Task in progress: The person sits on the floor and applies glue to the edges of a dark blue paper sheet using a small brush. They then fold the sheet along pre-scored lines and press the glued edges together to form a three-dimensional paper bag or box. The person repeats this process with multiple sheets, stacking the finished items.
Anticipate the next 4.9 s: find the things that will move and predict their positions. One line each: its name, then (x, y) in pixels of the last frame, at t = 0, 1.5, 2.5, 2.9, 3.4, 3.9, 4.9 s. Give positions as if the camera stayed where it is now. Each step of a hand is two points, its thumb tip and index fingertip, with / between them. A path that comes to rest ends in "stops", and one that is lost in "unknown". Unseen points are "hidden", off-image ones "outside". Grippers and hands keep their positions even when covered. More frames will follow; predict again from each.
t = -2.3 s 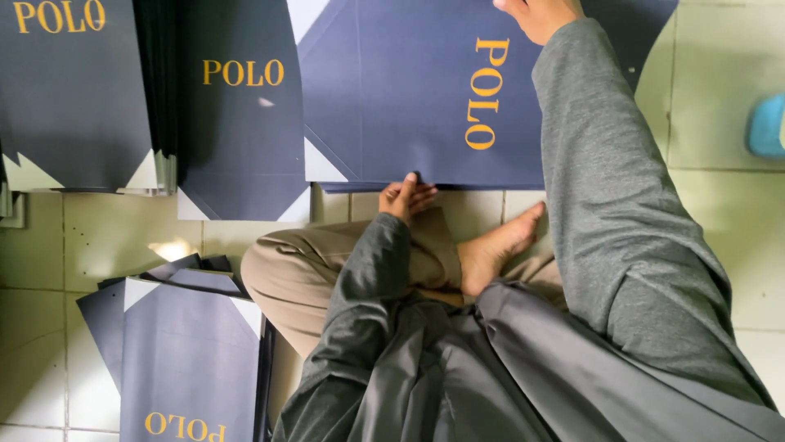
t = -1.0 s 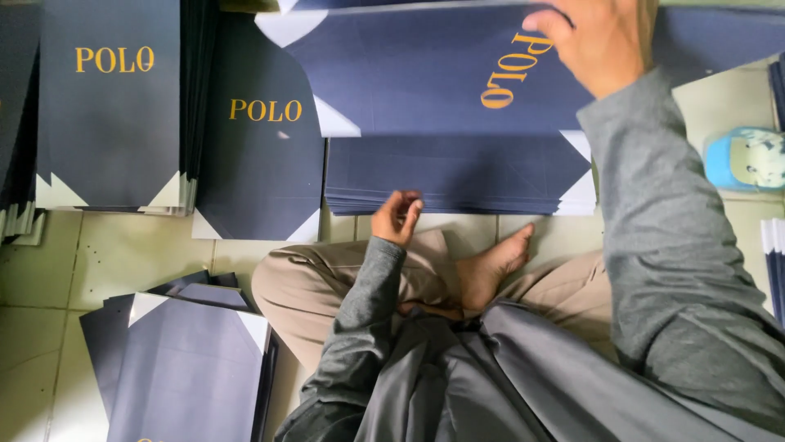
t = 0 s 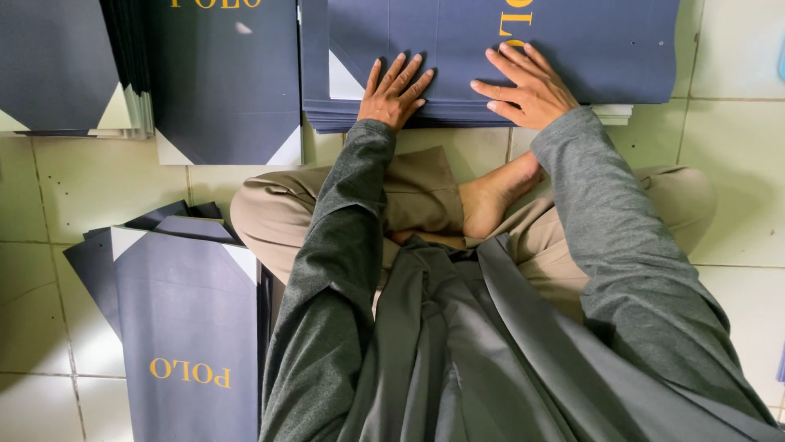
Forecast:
dark blue POLO paper bag sheet: (500, 15) (484, 26) (492, 26) (487, 25) (486, 22) (486, 19) (478, 12)
left hand: (422, 98)/(432, 70) (352, 85)/(331, 51) (426, 84)/(411, 47) (463, 82)/(447, 41) (476, 83)/(453, 41) (474, 83)/(452, 39) (468, 83)/(446, 42)
right hand: (493, 100)/(473, 85) (480, 91)/(451, 79) (547, 89)/(511, 86) (530, 95)/(509, 87) (541, 90)/(533, 52) (587, 89)/(604, 41) (479, 91)/(473, 59)

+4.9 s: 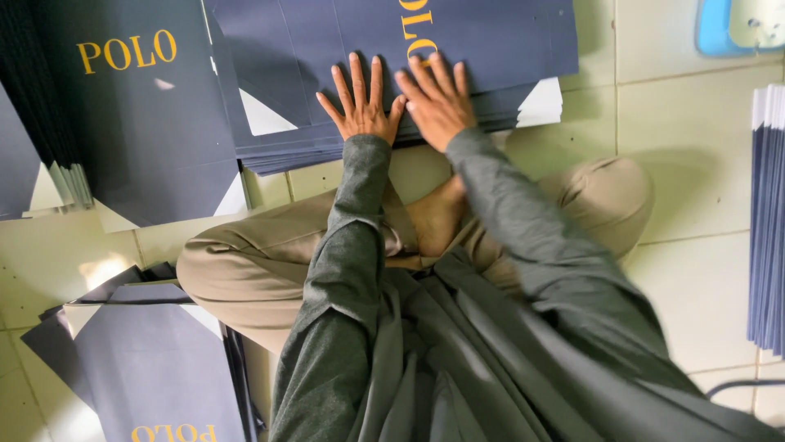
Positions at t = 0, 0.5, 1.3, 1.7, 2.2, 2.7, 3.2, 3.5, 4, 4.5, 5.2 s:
dark blue POLO paper bag sheet: (402, 27) (396, 26) (394, 31) (397, 30) (400, 27) (413, 19) (413, 22) (409, 25) (404, 37) (392, 56) (384, 58)
left hand: (406, 97)/(376, 61) (303, 110)/(278, 80) (300, 104)/(276, 77) (301, 114)/(275, 79) (297, 133)/(277, 93) (414, 101)/(421, 96) (406, 104)/(419, 104) (409, 106)/(416, 100) (321, 88)/(292, 57) (355, 107)/(324, 74) (351, 120)/(320, 89)
right hand: (419, 104)/(407, 73) (495, 71)/(510, 31) (321, 116)/(306, 86) (498, 92)/(507, 59) (561, 71)/(578, 63) (579, 65)/(586, 65) (443, 118)/(433, 83) (443, 111)/(415, 90) (451, 111)/(411, 109) outside (283, 37)/(250, 20)

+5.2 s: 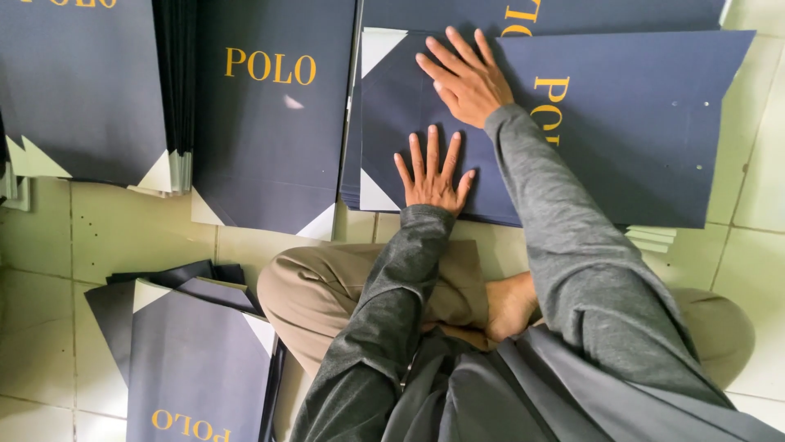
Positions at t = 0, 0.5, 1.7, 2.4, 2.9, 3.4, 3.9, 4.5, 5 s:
dark blue POLO paper bag sheet: (535, 126) (535, 131) (536, 141) (533, 143) (542, 141) (576, 149) (572, 141) (571, 137) (573, 134)
left hand: (474, 171)/(456, 135) (472, 177)/(456, 140) (477, 176)/(457, 140) (466, 176)/(454, 143) (366, 133)/(380, 84) (397, 130)/(399, 90) (406, 122)/(392, 123) (409, 113)/(397, 125) (428, 113)/(426, 72)
right hand: (439, 79)/(418, 58) (398, 49)/(401, 32) (391, 43)/(417, 50) (405, 70)/(408, 63) (443, 127)/(416, 126) (519, 104)/(496, 102) (487, 75)/(487, 57) (489, 70)/(465, 64) (485, 68)/(460, 64)

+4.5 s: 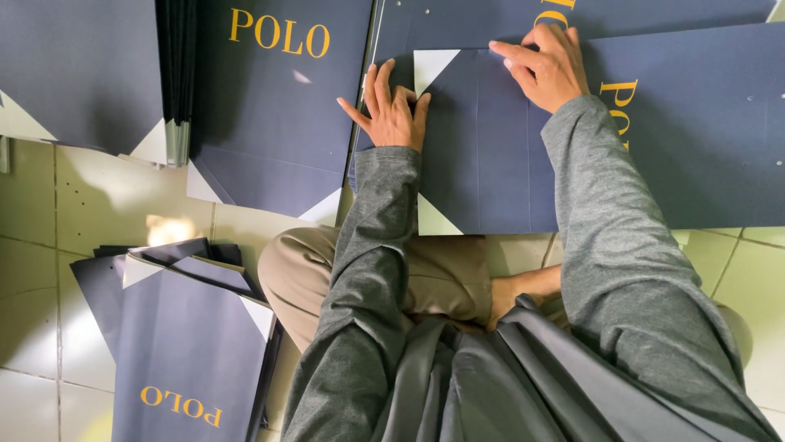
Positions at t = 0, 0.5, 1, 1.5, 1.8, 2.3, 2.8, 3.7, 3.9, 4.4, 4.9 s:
dark blue POLO paper bag sheet: (599, 135) (601, 132) (594, 133) (582, 128) (552, 127) (535, 128) (530, 131) (526, 133) (534, 132) (538, 130) (550, 133)
left hand: (428, 94)/(415, 107) (449, 96)/(452, 51) (467, 97)/(451, 55) (518, 82)/(501, 40) (491, 79)/(475, 37) (474, 77)/(459, 36) (545, 76)/(534, 31) (526, 75)/(522, 35) (458, 80)/(451, 39) (421, 86)/(416, 47) (413, 90)/(413, 46)
right hand: (519, 55)/(494, 46) (515, 52)/(489, 46) (604, 35)/(592, 24) (590, 38)/(613, 32) (564, 36)/(582, 37) (640, 23)/(652, 30) (637, 23)/(653, 32) (691, 65)/(713, 33) (693, 67)/(719, 35) (455, 91)/(464, 53) (671, 76)/(687, 41)

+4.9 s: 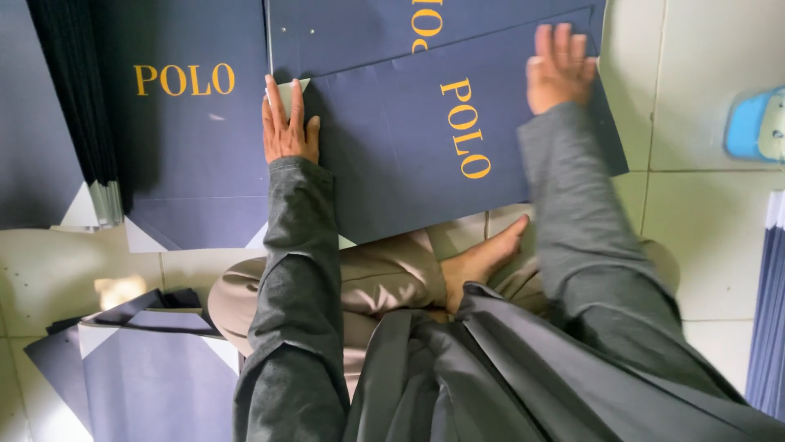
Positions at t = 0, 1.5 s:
left hand: (314, 122)/(300, 83) (290, 92)/(281, 89)
right hand: (534, 61)/(540, 28) (487, 46)/(496, 13)

